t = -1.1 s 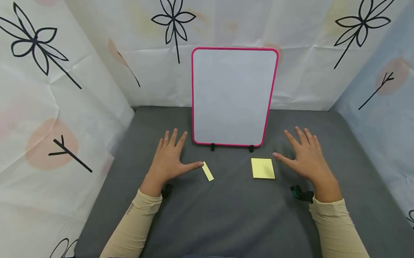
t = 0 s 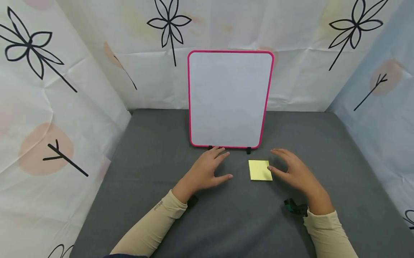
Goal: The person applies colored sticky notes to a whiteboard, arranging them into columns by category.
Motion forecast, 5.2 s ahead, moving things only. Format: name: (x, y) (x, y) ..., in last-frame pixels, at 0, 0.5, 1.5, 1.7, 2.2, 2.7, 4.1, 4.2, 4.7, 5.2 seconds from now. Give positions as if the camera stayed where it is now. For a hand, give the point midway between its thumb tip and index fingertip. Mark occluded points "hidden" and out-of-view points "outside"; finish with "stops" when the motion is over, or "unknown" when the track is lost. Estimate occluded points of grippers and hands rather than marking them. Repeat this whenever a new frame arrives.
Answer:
left hand: (229, 166) (245, 173) (251, 175) (251, 177) (254, 175) (254, 175) stops
right hand: (270, 162) (266, 167) (263, 173) (263, 174) (265, 176) (265, 176) (265, 174) (264, 173) (265, 171) (262, 173)

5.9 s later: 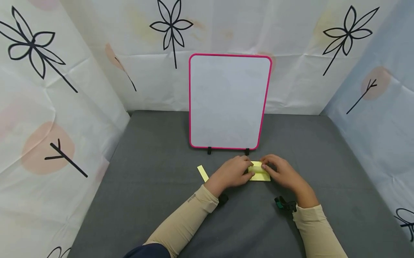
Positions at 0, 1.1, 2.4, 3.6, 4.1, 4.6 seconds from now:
yellow square sticky note: (257, 167) (260, 164) (261, 163) (264, 158) (285, 142) (284, 132)
left hand: (253, 171) (253, 180) (251, 179) stops
right hand: (261, 168) (264, 162) (265, 163) (272, 157) (293, 145) (293, 134)

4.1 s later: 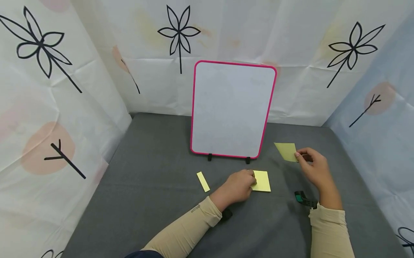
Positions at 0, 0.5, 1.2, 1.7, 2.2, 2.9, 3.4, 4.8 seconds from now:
yellow square sticky note: (287, 152) (287, 141) (272, 119) (262, 105) (254, 103) (256, 103) (255, 104) (255, 106)
left hand: (252, 186) (251, 189) (252, 189) (247, 178) (237, 164) (234, 154) (237, 131) (247, 111)
right hand: (296, 155) (297, 145) (285, 127) (273, 112) (263, 108) (262, 109) (260, 112) (257, 116)

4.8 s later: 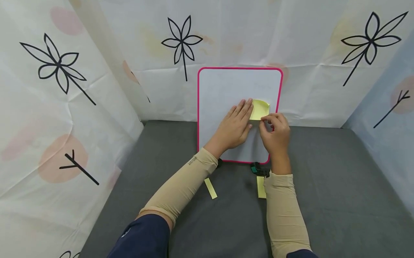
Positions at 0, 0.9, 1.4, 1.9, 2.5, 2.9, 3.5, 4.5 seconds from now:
right hand: (263, 119) (263, 120) (255, 115) (253, 113) unknown

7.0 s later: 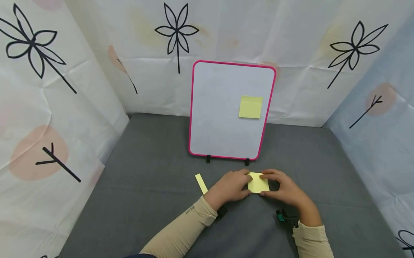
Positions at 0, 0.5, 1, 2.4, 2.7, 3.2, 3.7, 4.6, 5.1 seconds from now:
right hand: (260, 186) (260, 186) (261, 186) (261, 183) (261, 182) (263, 185) (264, 183) (266, 180) (266, 179)

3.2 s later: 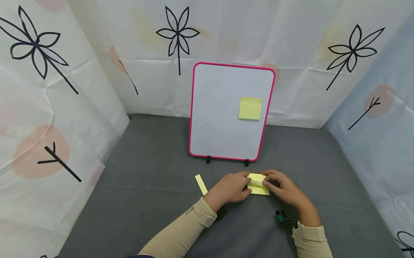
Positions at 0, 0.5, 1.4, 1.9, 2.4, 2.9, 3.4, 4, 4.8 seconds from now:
left hand: (250, 189) (250, 188) (257, 189) (257, 192) (253, 196) (252, 198) stops
right hand: (263, 185) (263, 184) (265, 181) (266, 180) (266, 180) (266, 180) (267, 179) stops

